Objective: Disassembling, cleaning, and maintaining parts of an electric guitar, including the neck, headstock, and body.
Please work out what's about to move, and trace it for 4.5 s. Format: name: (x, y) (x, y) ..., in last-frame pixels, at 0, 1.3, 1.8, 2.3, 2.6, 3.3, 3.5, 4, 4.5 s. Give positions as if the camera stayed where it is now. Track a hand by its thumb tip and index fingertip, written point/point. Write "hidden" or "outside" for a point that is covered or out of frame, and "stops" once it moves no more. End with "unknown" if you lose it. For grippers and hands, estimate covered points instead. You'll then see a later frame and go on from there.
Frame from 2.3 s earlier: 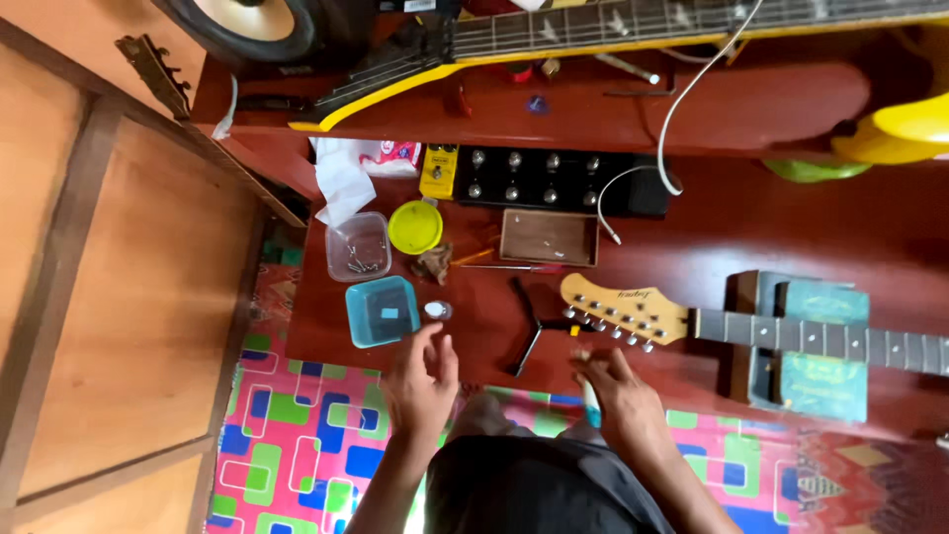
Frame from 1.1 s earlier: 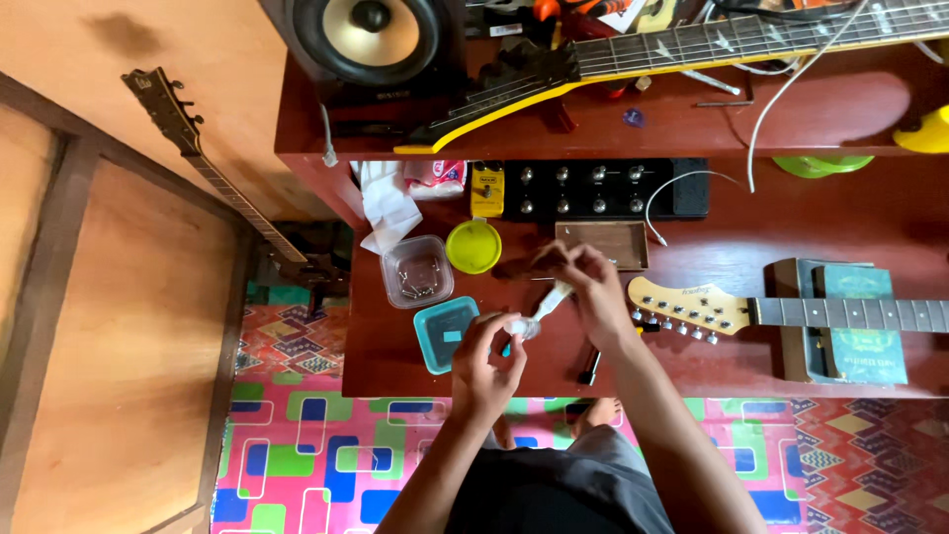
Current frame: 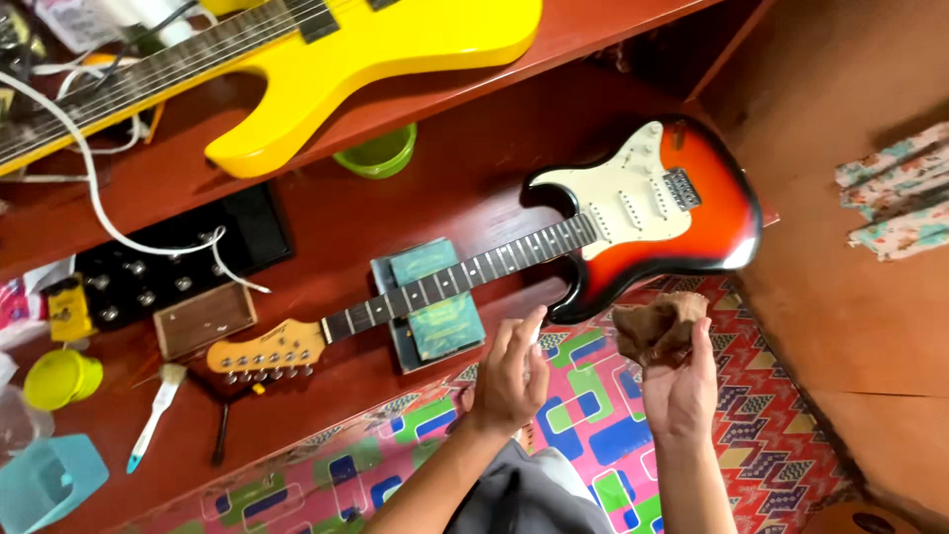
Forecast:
small clear spray bottle: (531, 335) (721, 165) (694, 182) (636, 216) (594, 214) (663, 163) hidden hidden hidden
brown cleaning cloth: (655, 329) (810, 187) (809, 153) (788, 148) (775, 150) (794, 164) (830, 141) (835, 130) (800, 152)
left hand: (535, 347)/(542, 309) (735, 176)/(732, 158) (706, 192)/(690, 175) (643, 216)/(630, 202) (599, 214)/(584, 198) (667, 166)/(655, 151) (671, 157)/(658, 141) (689, 121)/(678, 111) (696, 143)/(685, 127)
right hand: (704, 321)/(686, 301) (829, 183)/(820, 198) (813, 143)/(823, 162) (785, 140)/(773, 145) (772, 140)/(759, 146) (808, 161)/(804, 174) (838, 137)/(846, 161) (838, 127)/(831, 144) (802, 145)/(789, 148)

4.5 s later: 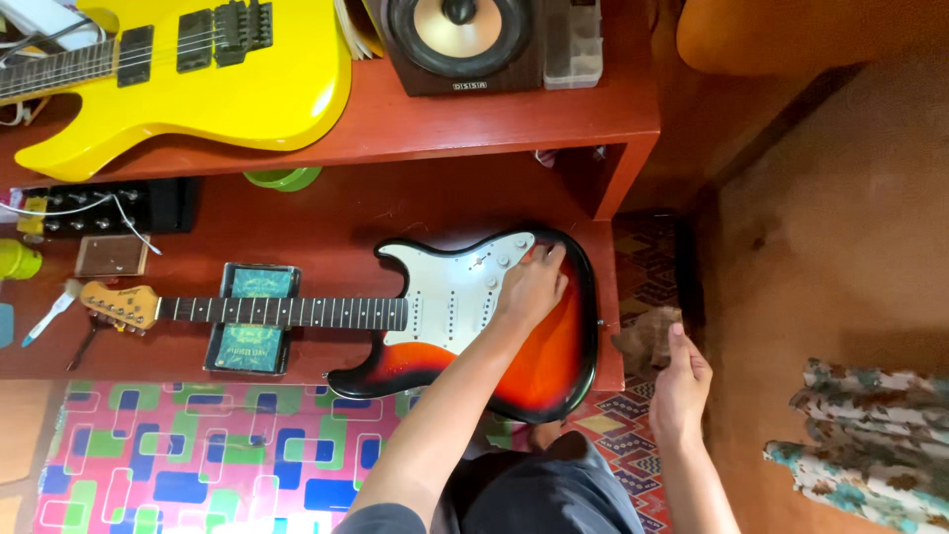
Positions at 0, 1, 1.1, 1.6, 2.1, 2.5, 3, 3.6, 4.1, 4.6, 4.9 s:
small clear spray bottle: hidden (331, 316) (324, 333) (329, 353) (363, 323) (380, 311) (369, 326) (371, 308) (365, 307) (375, 308) (390, 314)
brown cleaning cloth: (647, 338) (557, 351) (549, 360) (427, 350) (442, 347) (439, 325) (442, 278) (445, 262) (426, 304) (467, 320) (478, 300)
left hand: (559, 276)/(561, 254) (335, 318)/(335, 292) (329, 337)/(328, 311) (335, 355)/(333, 340) (362, 333)/(372, 307) (378, 320)/(388, 294) (370, 332)/(374, 306) (370, 314)/(376, 289) (362, 315)/(374, 289) (369, 317)/(386, 295) (385, 322)/(408, 300)
right hand: (675, 328)/(664, 324) (531, 371)/(535, 356) (519, 384)/(523, 375) (411, 384)/(412, 354) (424, 380)/(423, 342) (422, 361)/(415, 326) (431, 306)/(426, 271) (434, 303)/(425, 274) (406, 344)/(402, 323) (461, 364)/(462, 328) (470, 333)/(473, 309)

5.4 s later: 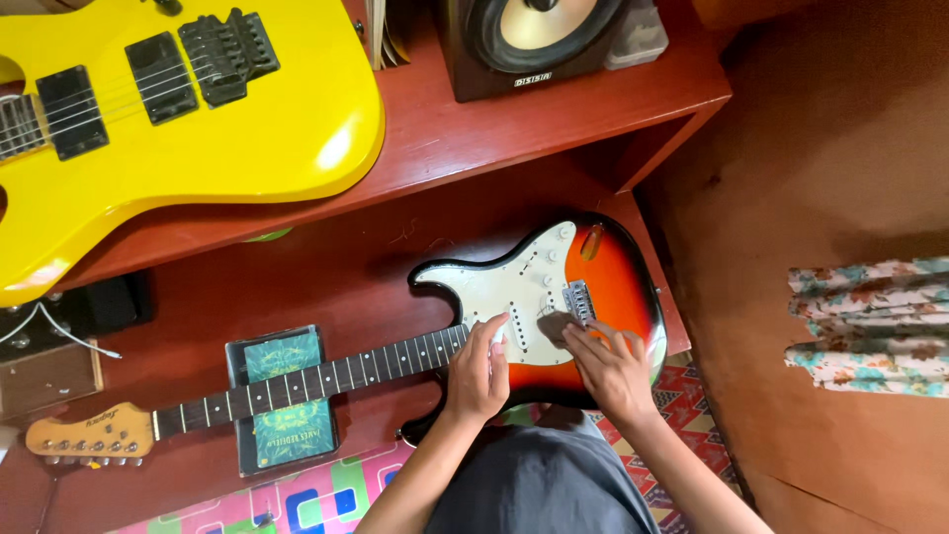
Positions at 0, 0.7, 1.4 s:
small clear spray bottle: (497, 334) (507, 334) (519, 339)
brown cleaning cloth: (559, 326) (591, 290) (575, 306)
left hand: (497, 345)/(508, 315) (507, 345)/(514, 315) (521, 350)/(527, 320)
right hand: (572, 353)/(564, 334) (612, 292)/(610, 282) (584, 333)/(574, 312)

